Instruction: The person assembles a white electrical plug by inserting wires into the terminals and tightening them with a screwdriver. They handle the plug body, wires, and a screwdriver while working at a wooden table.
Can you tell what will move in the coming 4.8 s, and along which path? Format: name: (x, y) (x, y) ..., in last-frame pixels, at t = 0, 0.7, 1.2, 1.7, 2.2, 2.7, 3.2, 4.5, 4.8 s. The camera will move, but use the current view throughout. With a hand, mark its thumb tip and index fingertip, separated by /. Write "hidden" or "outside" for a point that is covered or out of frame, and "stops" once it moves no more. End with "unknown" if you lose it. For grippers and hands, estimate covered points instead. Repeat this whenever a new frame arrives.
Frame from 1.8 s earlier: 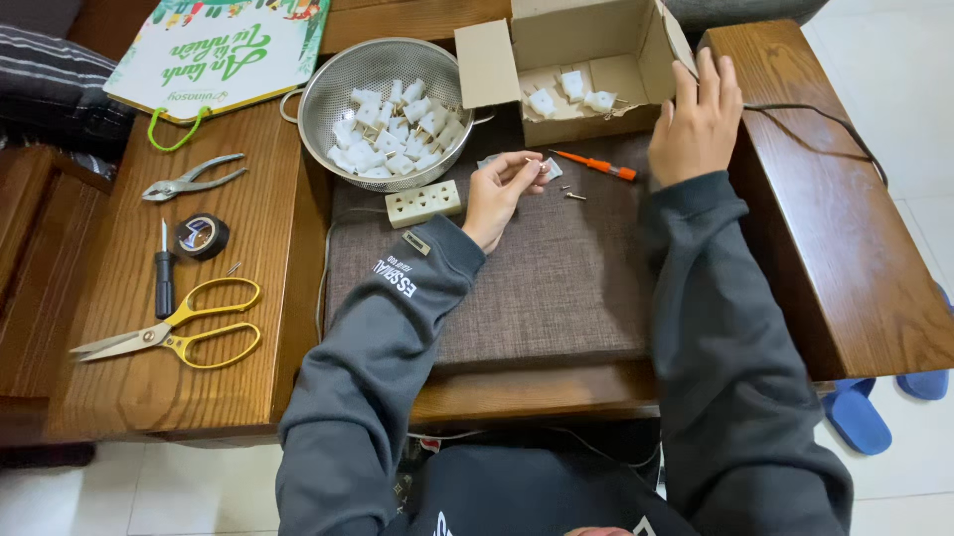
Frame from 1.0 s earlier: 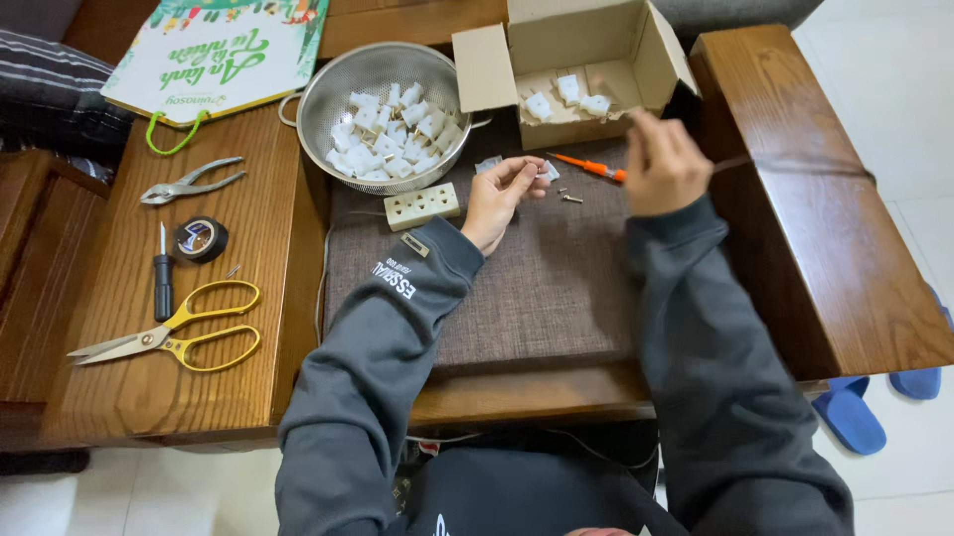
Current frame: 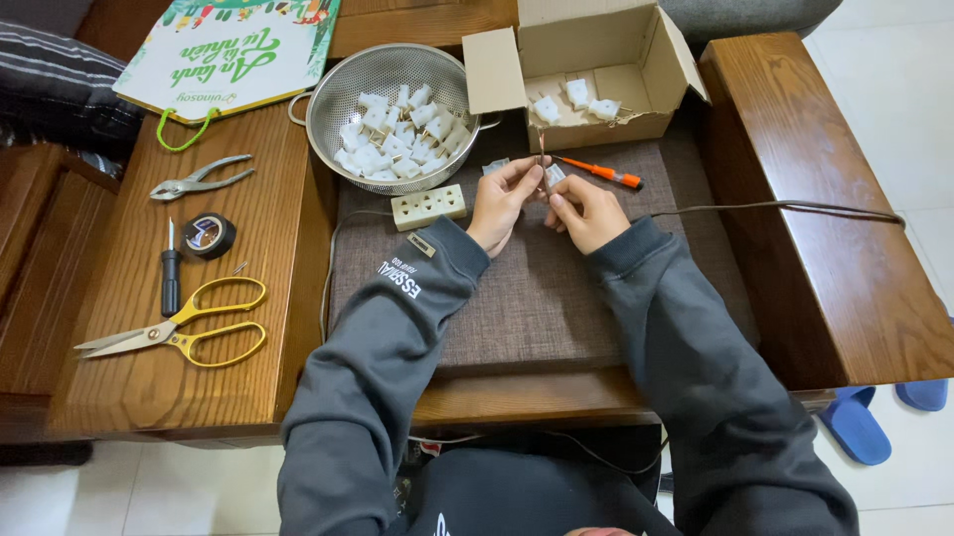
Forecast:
small brass plug pin: (537, 164) (562, 185) stops
left hand: (541, 167)/(545, 155) (567, 192)/(568, 183) (568, 199)/(570, 189) (562, 190)/(563, 177) (566, 188)/(562, 174) (566, 191)/(563, 181) stops
right hand: (551, 195)/(548, 202) (567, 159)/(561, 145) (567, 175)/(570, 164) (567, 178)/(572, 171) (572, 166)/(582, 167) (556, 171)/(569, 176) (571, 175)/(571, 168) (576, 185)/(575, 183) (574, 182)/(576, 188)

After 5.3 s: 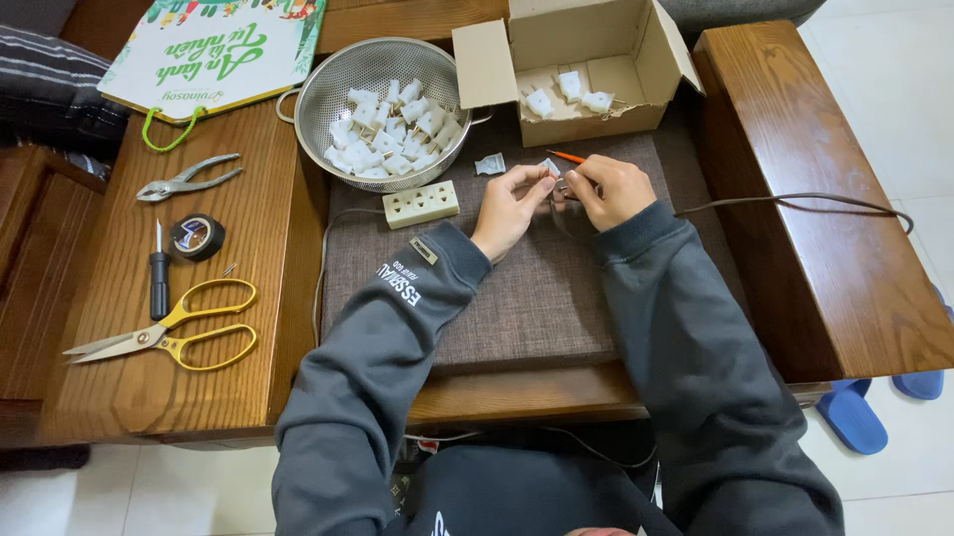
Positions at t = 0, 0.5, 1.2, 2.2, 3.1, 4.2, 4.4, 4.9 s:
dark brown electrical cord: (738, 199) (738, 201) (739, 201) (737, 202) (719, 186) (678, 204) (679, 201) (682, 189)
small brass plug pin: (553, 179) hidden hidden hidden (517, 143) hidden hidden hidden
left hand: (556, 179)/(558, 173) (571, 198)/(570, 188) (570, 199)/(570, 189) (572, 203)/(571, 191) (520, 146)/(522, 139) (490, 122)/(487, 108) (491, 121)/(491, 108) (506, 128)/(512, 117)
right hand: (570, 172)/(575, 188) (561, 181)/(563, 175) (569, 179)/(577, 184) (567, 175)/(575, 177) (557, 188)/(556, 184) (515, 150)/(518, 152) (511, 159)/(515, 159) (521, 168)/(519, 172)

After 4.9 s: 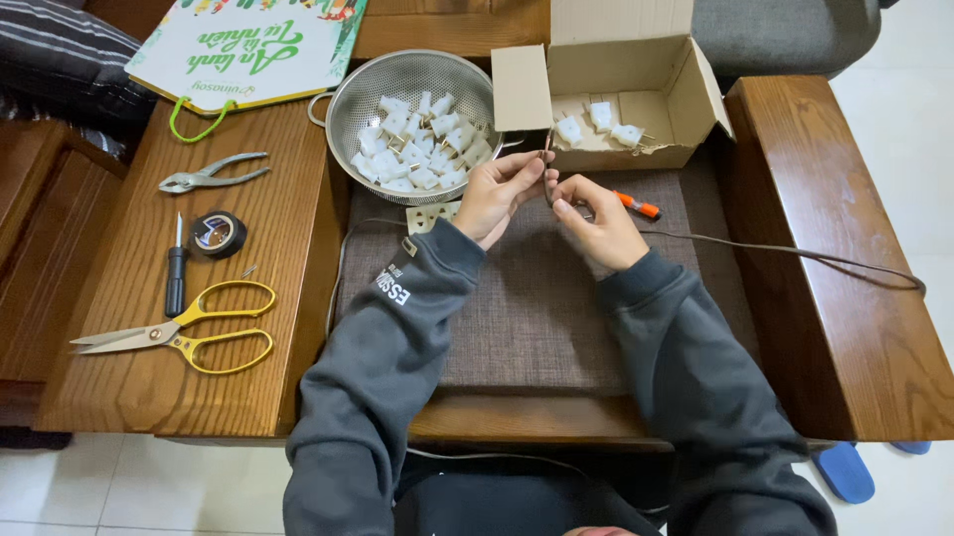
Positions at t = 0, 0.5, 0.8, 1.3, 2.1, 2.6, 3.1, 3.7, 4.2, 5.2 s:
dark brown electrical cord: (715, 240) (718, 228) (716, 210) (708, 233) (704, 277) (729, 239) (726, 248) (734, 253) (737, 255) (740, 258)
left hand: (544, 160)/(550, 149) (536, 152)/(537, 147) (525, 145)/(528, 138) (528, 148)/(529, 139) (519, 144)/(527, 140) (538, 158)/(542, 152) (550, 173)/(557, 170) (572, 200)/(570, 188) (579, 204)/(577, 192) (580, 218)/(576, 215)
right hand: (555, 201)/(551, 204) (555, 198)/(558, 190) (567, 191)/(567, 183) (561, 206)/(559, 195) (577, 254)/(568, 278) (545, 223)/(553, 208) (561, 188)/(564, 182) (563, 174)/(573, 176) (566, 179)/(571, 182) (573, 180)/(578, 185)

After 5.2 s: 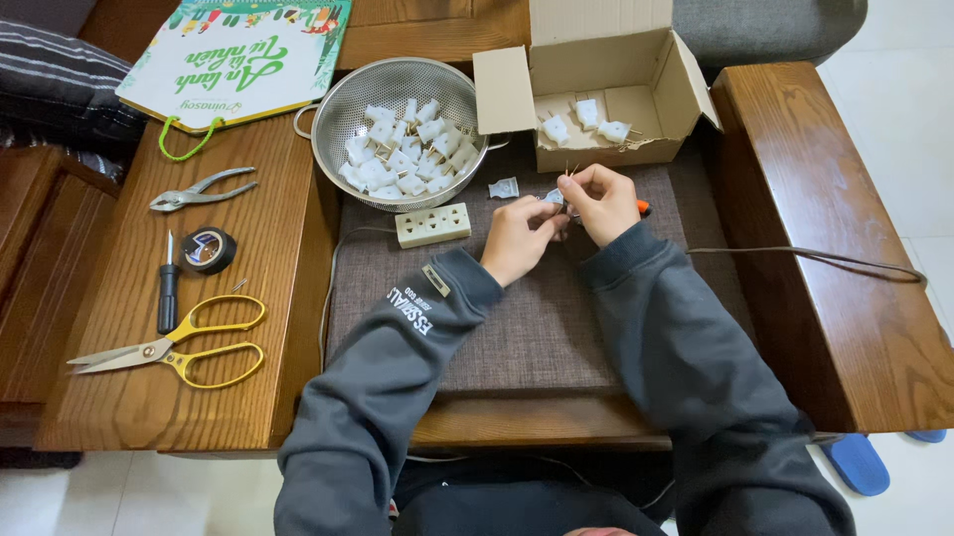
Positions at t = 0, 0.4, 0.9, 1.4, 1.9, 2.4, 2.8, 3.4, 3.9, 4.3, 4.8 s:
dark brown electrical cord: (730, 250) (729, 249) (730, 248) (730, 242) (729, 230) stops
small brass plug pin: hidden hidden hidden (545, 187) (539, 181) (534, 176) (535, 175) (533, 173) (525, 170) (527, 173) (541, 179)
left hand: (567, 217)/(563, 214) (565, 214)/(566, 210) (564, 213)/(564, 204) (550, 192)/(545, 178) (540, 182)/(537, 175) (532, 176)/(532, 169) (535, 178)/(535, 168) (535, 178)/(532, 164) (532, 175)/(531, 163) (534, 175)/(532, 164) (541, 180)/(540, 171)

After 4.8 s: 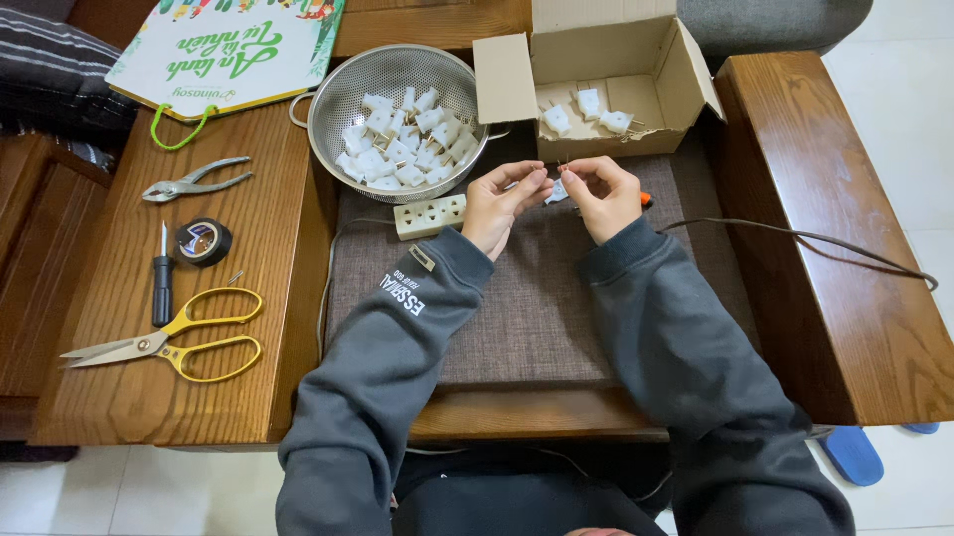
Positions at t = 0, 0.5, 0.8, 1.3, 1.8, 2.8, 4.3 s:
dark brown electrical cord: (730, 220) (730, 221) (731, 225) (731, 239) stops
small brass plug pin: (543, 170) (550, 177) (552, 180) (556, 186) (555, 184) (555, 184) (558, 197)
left hand: (542, 171)/(541, 162) (551, 181)/(546, 169) (560, 187)/(554, 171) (558, 194)/(556, 179) (556, 190)/(555, 178) (558, 191)/(556, 180) (564, 204)/(564, 190)
right hand: (561, 172)/(563, 164) (560, 172)/(565, 165) (560, 174)/(566, 168) (558, 177)/(562, 173) (564, 172)/(561, 172) (576, 175)/(579, 189) (565, 189)/(564, 176)

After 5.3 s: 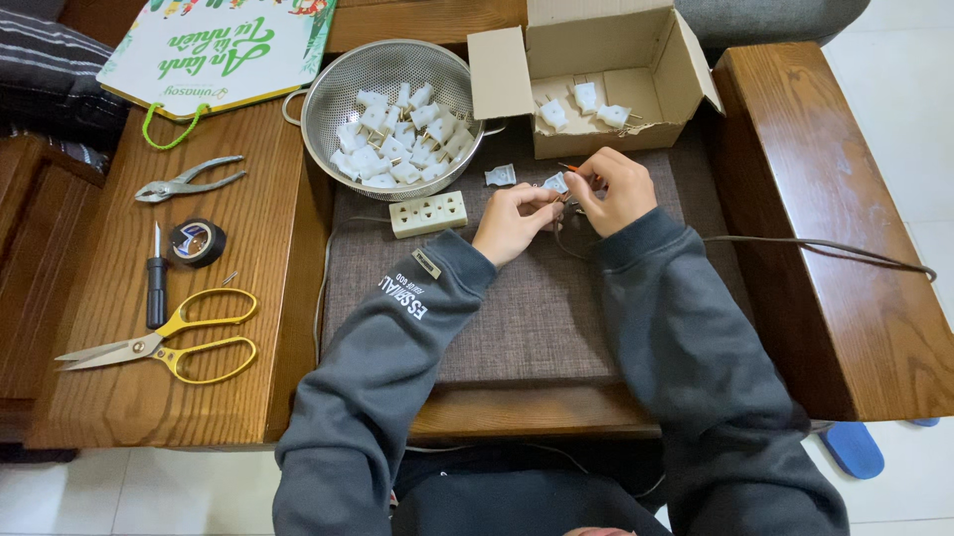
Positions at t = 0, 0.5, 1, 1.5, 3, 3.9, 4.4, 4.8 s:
dark brown electrical cord: (730, 238) (731, 235) (732, 228) (739, 215) (738, 213) (738, 212) (738, 211) (738, 200)
small brass plug pin: (555, 199) (551, 186) (548, 180) (551, 181) (548, 178) (531, 169) (529, 168) (537, 166)
left hand: (564, 206)/(563, 193) (559, 195)/(557, 180) (550, 184)/(545, 171) (554, 186)/(548, 175) (551, 182)/(545, 171) (541, 174)/(537, 161) (539, 173)/(536, 159) (536, 168)/(534, 157)
right hand: (566, 173)/(577, 181) (553, 181)/(558, 173) (569, 165)/(567, 163) (563, 173)/(561, 171) stops

